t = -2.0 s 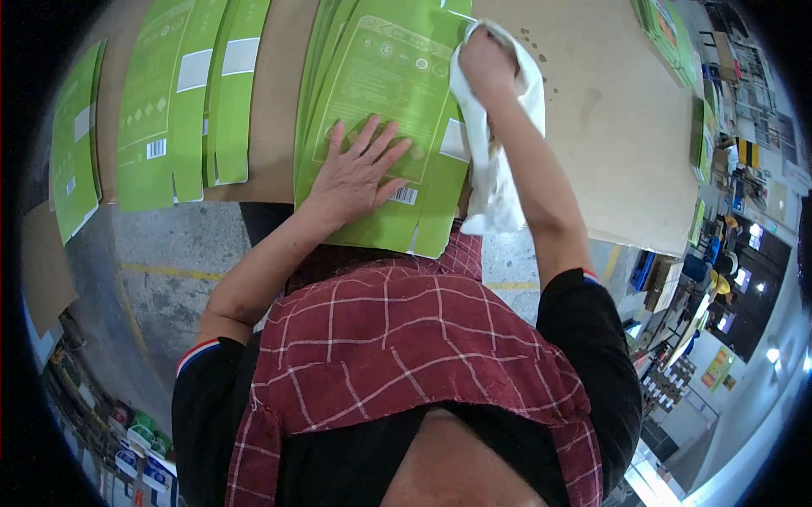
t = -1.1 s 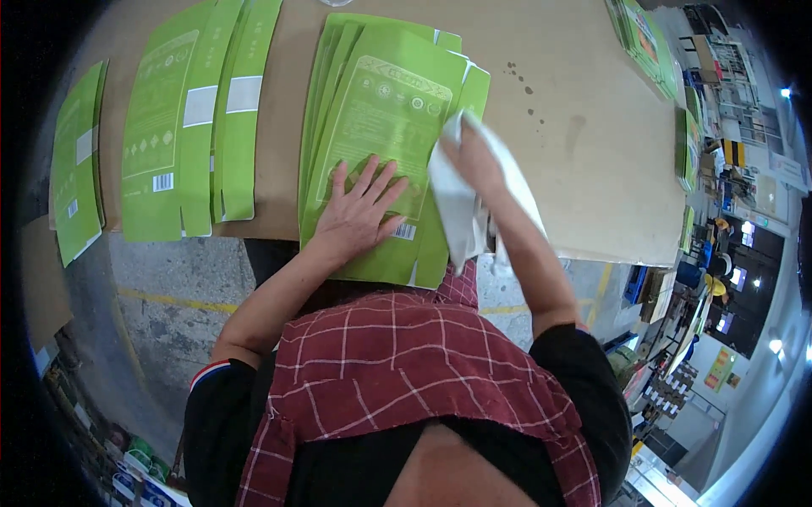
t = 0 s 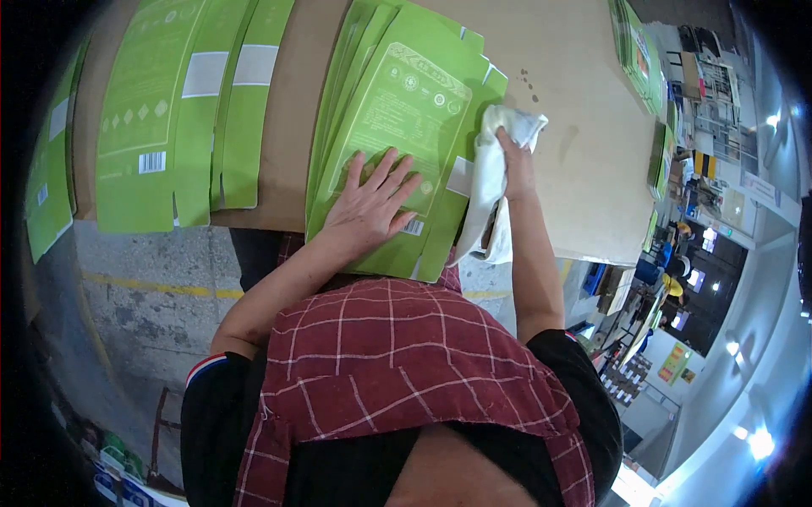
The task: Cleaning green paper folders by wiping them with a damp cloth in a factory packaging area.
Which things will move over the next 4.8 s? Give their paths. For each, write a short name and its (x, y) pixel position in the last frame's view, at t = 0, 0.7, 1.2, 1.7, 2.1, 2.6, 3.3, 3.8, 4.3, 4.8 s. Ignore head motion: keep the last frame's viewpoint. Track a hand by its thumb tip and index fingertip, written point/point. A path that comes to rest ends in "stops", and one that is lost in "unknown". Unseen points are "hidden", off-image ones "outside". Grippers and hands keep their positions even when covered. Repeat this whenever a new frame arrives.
white cloth: (494, 177) (514, 177) (508, 171) (504, 171) (486, 158) (479, 199) (489, 200) (492, 196) (503, 188) (505, 184)
green paper folder: (159, 99) (159, 99) (159, 99) (159, 99) (159, 99) (159, 99) (159, 99) (138, 92) (391, 198) (413, 176)
right hand: (499, 131)/(494, 123) (462, 156)/(461, 132) (469, 163)/(458, 145) (463, 181)/(458, 164) (446, 109)/(451, 104) (415, 179)/(413, 153) (424, 212)/(425, 192) (424, 208)/(427, 186) (493, 179)/(474, 168) (502, 160)/(485, 152)

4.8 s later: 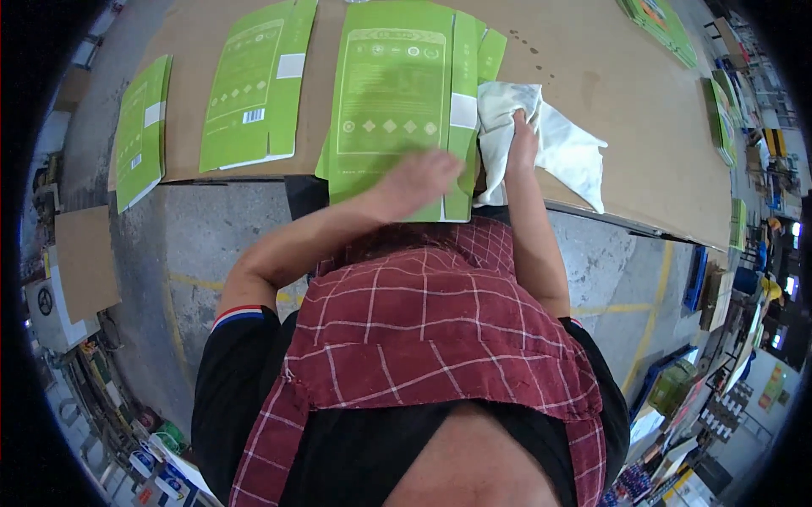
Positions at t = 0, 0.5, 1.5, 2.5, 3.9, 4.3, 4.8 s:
white cloth: (535, 137) (511, 164) (535, 82) (499, 151) (517, 93) (512, 92) (526, 96)
green paper folder: (403, 108) (381, 103) (381, 103) (381, 103) (381, 103) (381, 103) hidden
green paper folder: (256, 82) (256, 82) (256, 82) (256, 82) (256, 82) (255, 82) (400, 102)
left hand: (452, 198)/(460, 166) (418, 133)/(417, 104) (406, 115)/(417, 100) (402, 113)/(413, 100) (359, 64)/(329, 31) (219, 96)/(227, 98) (341, 122)/(347, 119)
right hand: (519, 109)/(509, 113) (462, 203)/(448, 188) (465, 48)/(461, 42) (469, 221)/(455, 211) (433, 97)/(427, 78) (426, 94)/(430, 79) (494, 69)/(494, 66)

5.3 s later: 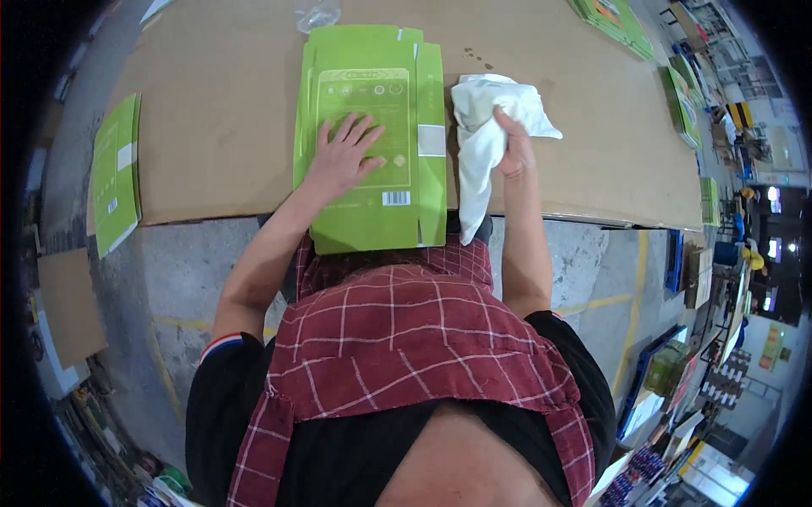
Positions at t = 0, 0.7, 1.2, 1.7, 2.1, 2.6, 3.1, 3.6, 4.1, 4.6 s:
white cloth: (488, 127) (483, 111) (467, 162) (479, 109) (466, 151) (485, 99) (494, 110) (468, 115) (467, 121) (553, 159)
clear plastic bottle with red cap: (317, 13) (317, 13) (317, 13) (317, 13) (317, 13) (317, 13) outside (387, 32) (343, 39) (234, 74)
right hand: (502, 105)/(491, 97) (433, 124)/(412, 109) (438, 243)/(423, 228) (430, 114)/(420, 99) (447, 216)/(430, 211) (502, 58)/(493, 62) (523, 91)/(505, 81) (476, 100)/(453, 91) (491, 112)/(466, 102) (601, 151)/(577, 126)

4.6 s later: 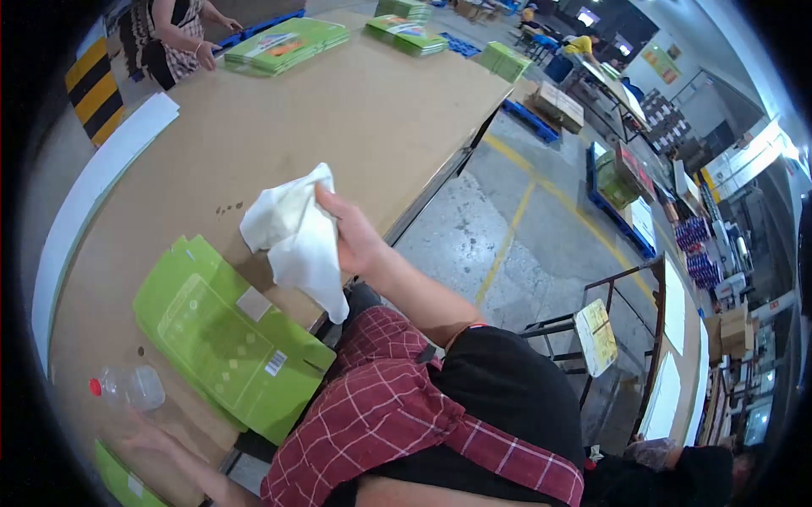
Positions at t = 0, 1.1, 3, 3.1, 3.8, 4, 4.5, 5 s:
white cloth: (298, 238) (323, 300) (419, 290) (421, 290) (415, 292) (407, 307) (400, 314) (426, 337)
left hand: (130, 423)/(121, 421) (292, 301)/(288, 279) (225, 335)/(205, 320) (227, 334)/(207, 319) (235, 334)/(216, 321) (239, 344)/(217, 329) (236, 310)/(217, 297) (212, 305)/(196, 292)
right hand: (316, 187)/(284, 197) (324, 280)/(317, 240) (426, 256)/(398, 224) (427, 256)/(400, 227) (427, 251)/(406, 243) (421, 264)/(400, 256) (409, 281)/(402, 266) (416, 307)/(402, 273)

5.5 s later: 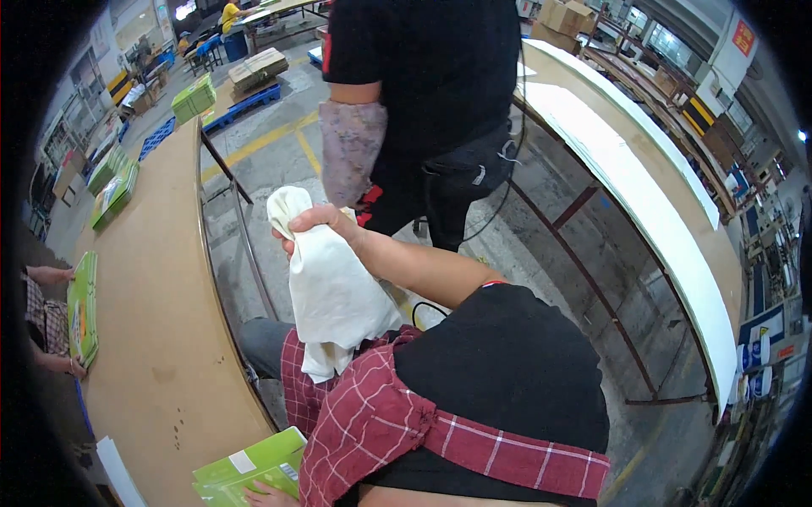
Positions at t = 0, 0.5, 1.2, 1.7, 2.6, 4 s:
white cloth: (327, 289) (318, 292) (290, 320) (259, 364) (253, 425) (283, 386)
left hand: (254, 482)/(241, 490) (256, 480)/(243, 485) (267, 480)/(253, 488) (265, 475)/(248, 482) (267, 474)/(255, 480) (275, 480)/(260, 486)
right hand: (296, 227)/(277, 234) (271, 249)/(248, 241) (257, 284)/(249, 291) (220, 347)/(213, 350) (236, 462)/(227, 451) (303, 443)/(295, 443)

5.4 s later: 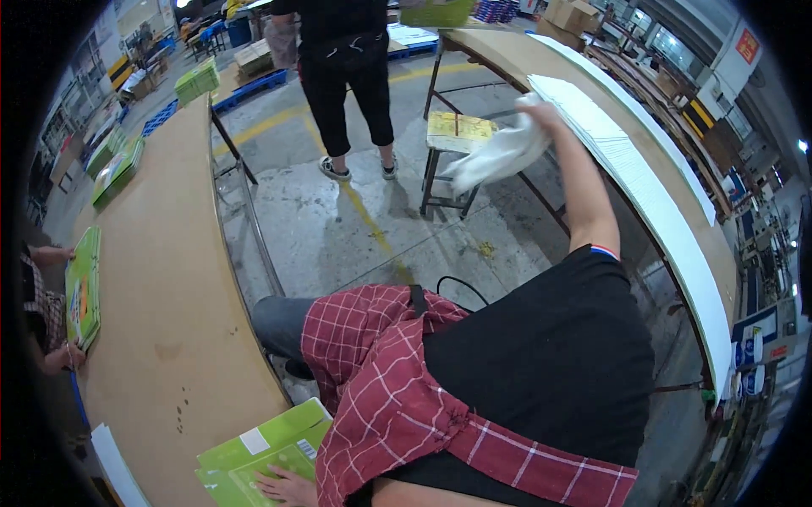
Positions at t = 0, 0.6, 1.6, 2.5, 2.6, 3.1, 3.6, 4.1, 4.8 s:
white cloth: (504, 150) (571, 195) (559, 165) (376, 165) (313, 243) (284, 371) (267, 397) (261, 404) (267, 399)
left hand: (268, 467)/(254, 475) (276, 468)/(261, 477) (281, 471)/(264, 478) (288, 473)/(271, 481) (292, 475)/(273, 483) (277, 458)/(262, 467) stops
right hand: (516, 109)/(526, 110) (610, 137)/(626, 135) (588, 106)/(598, 113) (356, 147)/(358, 156) (295, 229)/(300, 232) (314, 418)/(304, 420) (261, 434)/(251, 433) (242, 444)/(234, 443) (251, 442)/(244, 439)

